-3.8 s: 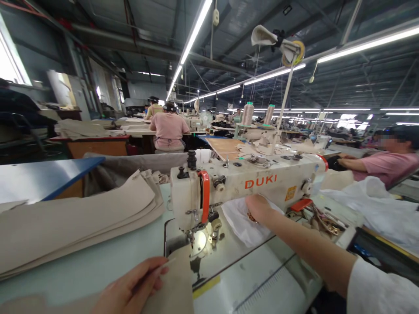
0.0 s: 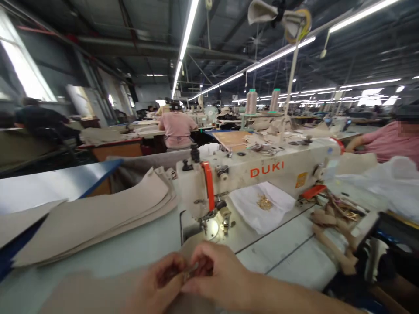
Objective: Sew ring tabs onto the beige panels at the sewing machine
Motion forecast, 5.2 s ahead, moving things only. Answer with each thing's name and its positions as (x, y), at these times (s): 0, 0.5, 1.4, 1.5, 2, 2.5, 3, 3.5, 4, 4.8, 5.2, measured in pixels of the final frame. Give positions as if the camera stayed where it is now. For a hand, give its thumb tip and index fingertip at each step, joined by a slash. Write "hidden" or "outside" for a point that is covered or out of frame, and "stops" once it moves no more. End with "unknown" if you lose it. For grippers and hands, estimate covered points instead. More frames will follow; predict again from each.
beige fabric panel: (121, 301) (121, 301) (121, 301) (121, 301) outside outside outside outside outside stops
small gold ring: (191, 272) (191, 267) (192, 269) (193, 271) (198, 257) hidden hidden hidden hidden hidden hidden
small beige fabric tab: (185, 275) (186, 271) (188, 271) (190, 272) (203, 255) (202, 253) (205, 248) (207, 263) (203, 260) stops
right hand: (180, 301)/(187, 274) (198, 272)/(198, 277) (198, 273)/(195, 282) (201, 273)/(199, 282) (210, 256)/(209, 258) (206, 258)/(206, 263) (207, 252)/(207, 260) (219, 297)/(216, 291) (207, 295)/(208, 296) (207, 295)/(209, 294) (207, 298)/(208, 294)

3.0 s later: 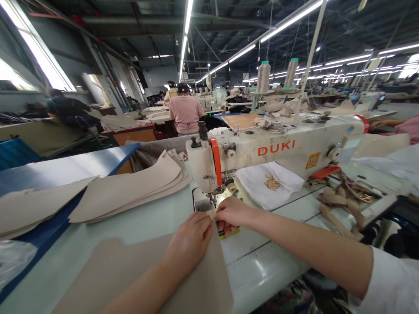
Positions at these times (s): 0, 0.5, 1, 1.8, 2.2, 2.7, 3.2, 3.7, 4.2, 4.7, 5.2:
beige fabric panel: (149, 277) (147, 270) (152, 259) (154, 257) (152, 258) (155, 256) (149, 261) (149, 261) (160, 236) (163, 231) (162, 239)
small beige fabric tab: (214, 217) (215, 228) (212, 226) (214, 225) (214, 224) (214, 224) (212, 222) (213, 220) (214, 205) (214, 204) (213, 209)
left hand: (209, 224)/(213, 233) (209, 224)/(213, 231) (209, 224)/(213, 231) (210, 222)/(214, 227) (211, 223)/(214, 229) (212, 221)/(215, 228) (211, 224)/(216, 229) (211, 225)/(218, 226) (213, 208)/(219, 210) (213, 207)/(219, 208) (209, 216)/(216, 209)
right hand: (216, 220)/(216, 226) (226, 253)/(223, 249) (216, 251)/(217, 252) (216, 251)/(218, 251) (216, 254)/(217, 251) (217, 252)/(218, 251) (216, 243)/(217, 241) (217, 237)/(216, 234) (220, 219)/(218, 219) (220, 219)/(218, 218) (219, 227)/(219, 225)

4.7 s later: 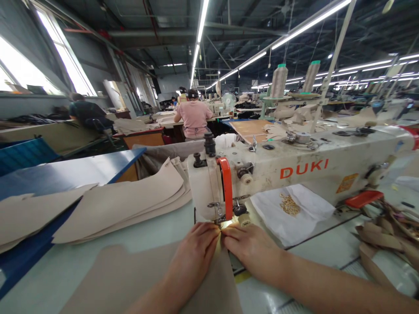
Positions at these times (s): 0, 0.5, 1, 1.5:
left hand: (219, 235)/(227, 236) (214, 248)/(223, 237) (215, 246)/(222, 231) (216, 242)/(222, 230)
right hand: (228, 250)/(224, 248) (226, 264)/(226, 261) (226, 259)/(226, 257) (226, 257)/(225, 255)

